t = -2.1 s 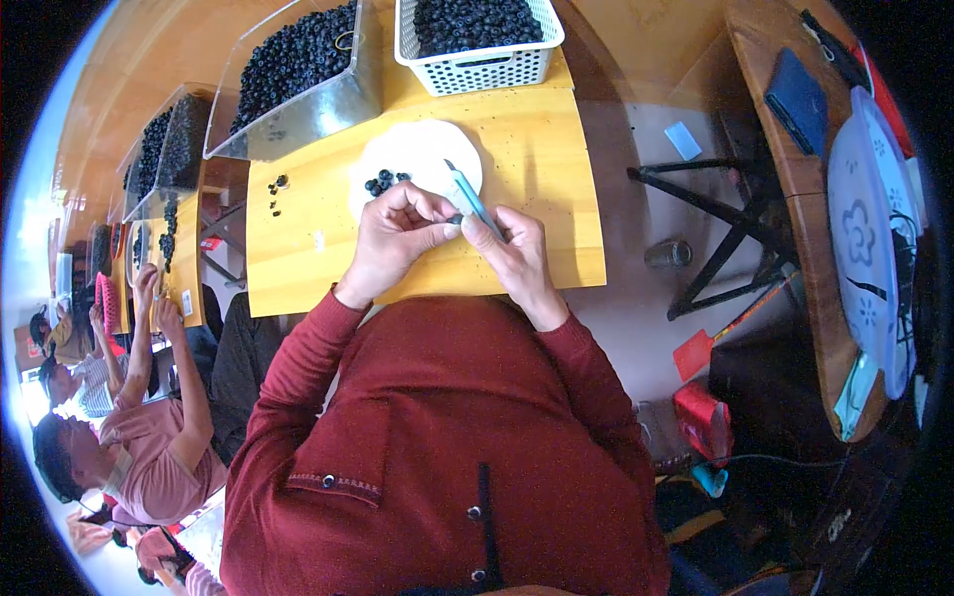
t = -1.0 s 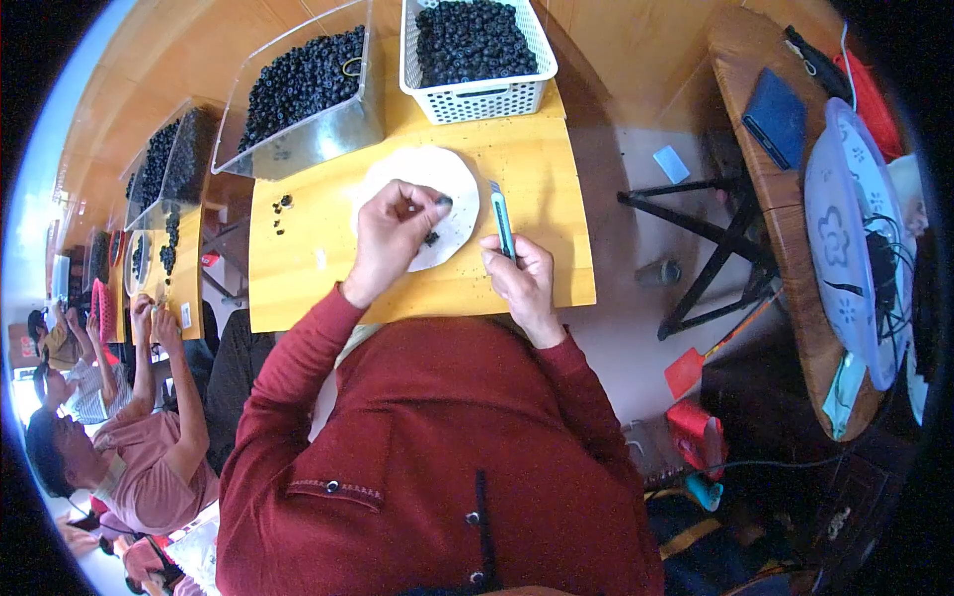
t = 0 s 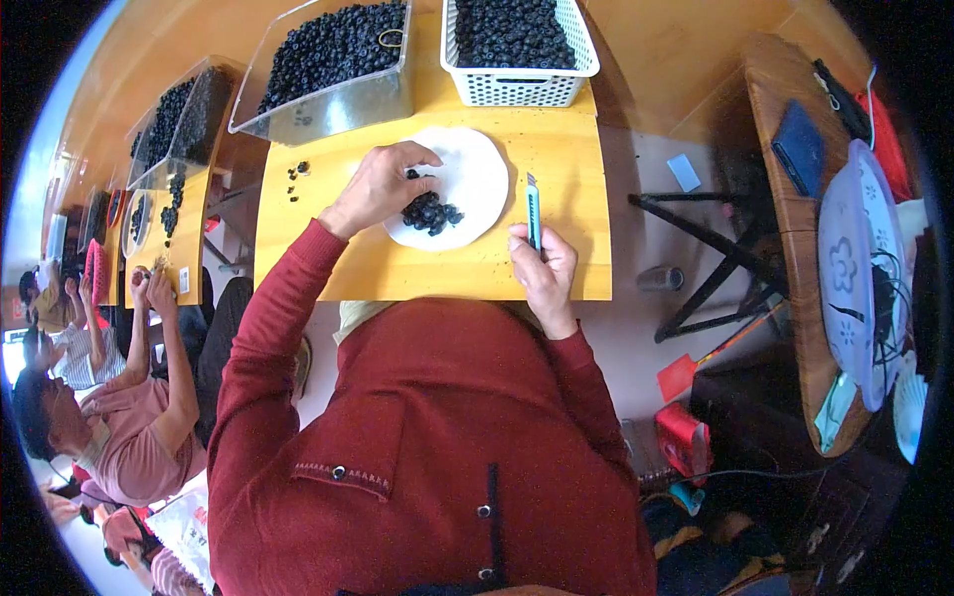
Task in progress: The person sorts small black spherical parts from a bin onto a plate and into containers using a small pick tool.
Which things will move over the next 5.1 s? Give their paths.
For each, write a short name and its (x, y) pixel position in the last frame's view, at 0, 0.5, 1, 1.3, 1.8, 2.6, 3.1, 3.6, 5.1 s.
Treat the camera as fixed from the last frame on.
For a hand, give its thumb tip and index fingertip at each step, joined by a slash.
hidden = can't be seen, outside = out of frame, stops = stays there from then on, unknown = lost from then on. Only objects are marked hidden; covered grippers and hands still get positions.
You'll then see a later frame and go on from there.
teal utility knife: (534, 216) (535, 215) (536, 215) (536, 215) (537, 215) (538, 215) (537, 218) (536, 220) (470, 212)
small black bead: hidden hidden hidden hidden hidden hidden (475, 175) (465, 180) (412, 173)
left hand: (431, 182)/(434, 165) (444, 234)/(449, 188) (454, 219)/(454, 179) (457, 207)/(458, 178) (465, 189)/(468, 168) (476, 180)/(476, 165) (469, 185)/(474, 171) (455, 181)/(456, 170) (394, 177)/(412, 172)
right hand: (515, 241)/(510, 234) (515, 241)/(510, 235) (516, 239)/(512, 235) (517, 240)/(514, 233) (518, 238)/(514, 233) (518, 238)/(513, 232) (518, 240)/(513, 234) (516, 240)/(513, 233) (472, 226)/(475, 218)

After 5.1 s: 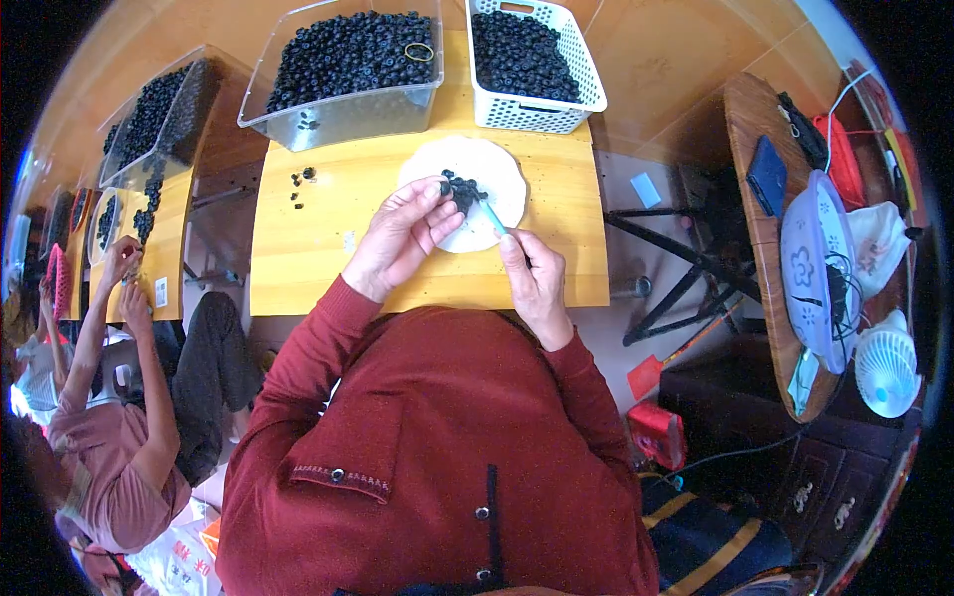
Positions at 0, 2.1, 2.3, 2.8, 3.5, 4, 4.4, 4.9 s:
teal utility knife: (498, 226) (529, 231) (522, 228) (529, 229) (535, 239) stops
small black bead: (444, 186) (500, 224) (507, 235) (509, 254) (513, 78) hidden hidden hidden
left hand: (427, 189)/(443, 185) (488, 221)/(496, 217) (495, 232)/(502, 227) (500, 251)/(506, 247) (518, 92)/(512, 78) (475, 203)/(484, 194) (487, 210)/(494, 199) (471, 206)/(477, 196)
right hand: (504, 240)/(499, 232) (530, 243)/(522, 237) (517, 243)/(512, 233) (522, 248)/(511, 249) (527, 253)/(522, 253) stops

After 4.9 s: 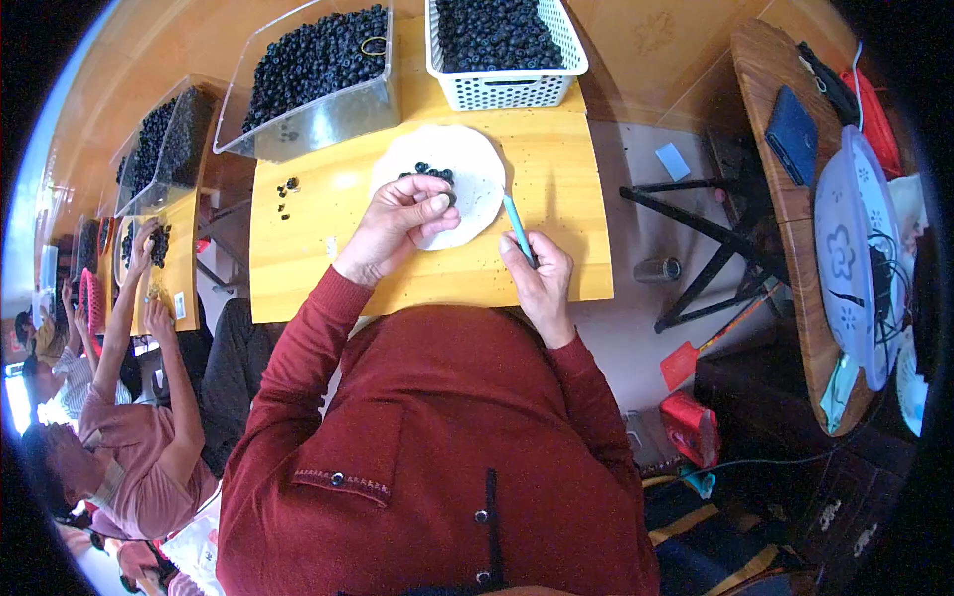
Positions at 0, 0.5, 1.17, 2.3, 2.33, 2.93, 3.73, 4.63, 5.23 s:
teal utility knife: (519, 229) (487, 199) (497, 233) (515, 220) (515, 218) (517, 224) (529, 223) stops
small black bead: (450, 198) (462, 219) (457, 212) (463, 240) (464, 235) (459, 207) hidden hidden hidden
left hand: (439, 200)/(447, 188) (452, 218)/(461, 209) (440, 215)/(450, 206) (446, 233)/(455, 228) (447, 238)/(456, 233) (442, 208)/(449, 199) (451, 162)/(452, 149) (458, 189)/(461, 178) (461, 195)/(467, 181)
right hand: (506, 241)/(505, 245) (472, 224)/(472, 220) (492, 239)/(493, 231) (513, 237)/(512, 229) (517, 235)/(514, 228) (518, 235)/(514, 227) (527, 235)/(519, 229) stops

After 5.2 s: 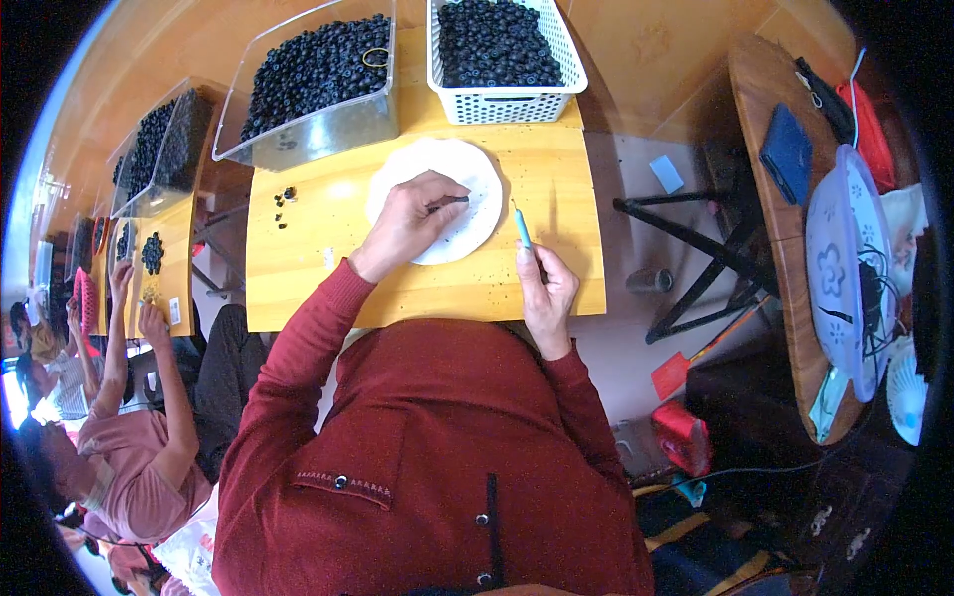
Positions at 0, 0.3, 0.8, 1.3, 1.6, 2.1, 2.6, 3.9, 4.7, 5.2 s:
teal utility knife: (526, 238) (525, 237) (527, 237) (521, 238) (518, 236) (491, 209) (495, 220) (500, 266) (516, 265) (508, 268)
small black bead: (462, 198) (437, 193) (439, 199) (443, 198) (458, 208) (470, 230) (465, 248) (470, 230) (477, 255) (490, 288)
left hand: (458, 210)/(464, 196) (426, 196)/(436, 187) (423, 200)/(432, 189) (427, 200)/(441, 189) (443, 210)/(456, 197) (461, 230)/(471, 224) (453, 244)/(465, 242) (452, 228)/(466, 224) (463, 248)/(475, 248) (478, 282)/(485, 281)
right hand: (523, 251)/(518, 245) (523, 251)/(517, 246) (522, 252)/(518, 246) (519, 250)/(517, 245) (514, 248)/(513, 247) (474, 232)/(472, 230) (480, 247)/(471, 241) (500, 275)/(503, 259) (517, 278)/(512, 267) (501, 287)/(491, 283)

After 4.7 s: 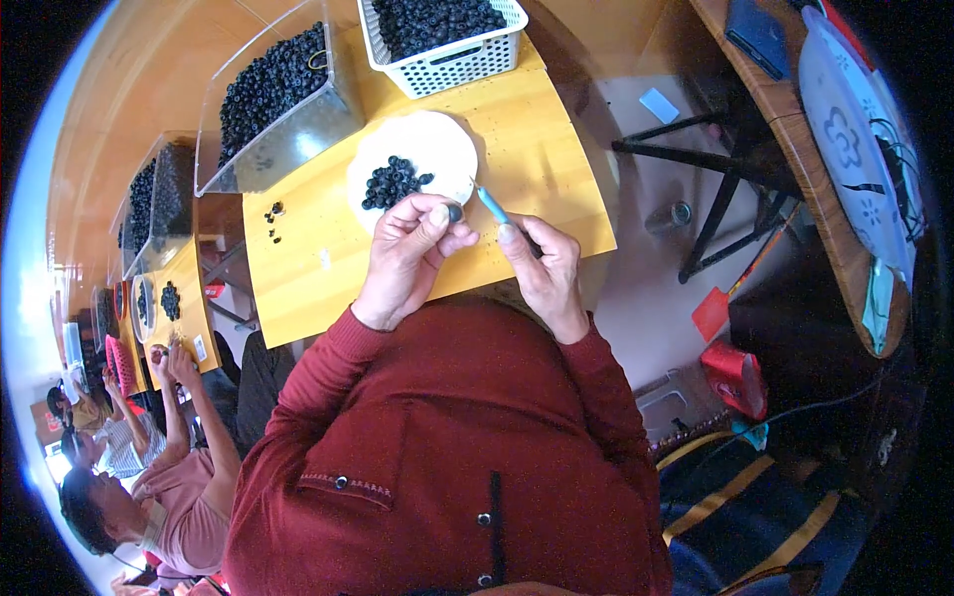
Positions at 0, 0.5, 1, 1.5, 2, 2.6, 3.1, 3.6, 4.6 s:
teal utility knife: (501, 216) (491, 220) (506, 206) (511, 209) (507, 213) (492, 210) (475, 213) (475, 213) (489, 189)
small black bead: (453, 213) (477, 246) (462, 185) hidden hidden hidden hidden hidden hidden
small black bead: hidden hidden hidden hidden hidden (429, 175) (436, 183) (437, 187) (427, 201)
left hand: (437, 210)/(450, 207) (464, 243)/(471, 240) (450, 193)/(449, 182) (436, 124)/(437, 105) (430, 183)/(440, 172) (418, 180)/(421, 167) (420, 189)/(429, 176) (422, 194)/(430, 184) (411, 208)/(421, 191)
right hand: (503, 228)/(499, 220) (487, 241)/(478, 240) (496, 229)/(491, 237) (503, 229)/(498, 237) (498, 235)/(494, 241) (484, 226)/(485, 232) (473, 224)/(477, 229) (476, 221)/(477, 213) (480, 204)/(475, 192)

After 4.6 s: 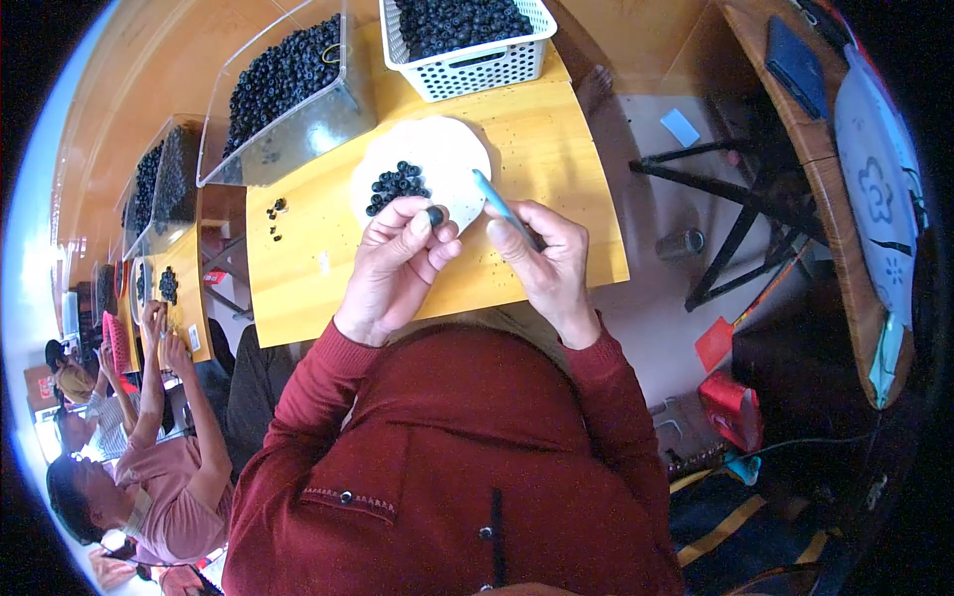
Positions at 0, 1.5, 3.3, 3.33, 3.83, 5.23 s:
teal utility knife: (502, 209) (533, 209) (521, 213) (520, 212) (514, 203) (497, 246)
small black bead: hidden hidden (454, 218) (455, 220) (485, 237) (455, 220)
left hand: (416, 222)/(428, 204) (430, 156)/(430, 138) (446, 225)/(451, 207) (448, 227)/(453, 210) (473, 243)/(481, 228) (442, 226)/(442, 214)
right hand: (491, 224)/(486, 210) (519, 232)/(513, 236) (508, 235)/(506, 243) (506, 235)/(504, 242) (493, 234)/(488, 232) (497, 255)/(499, 239)

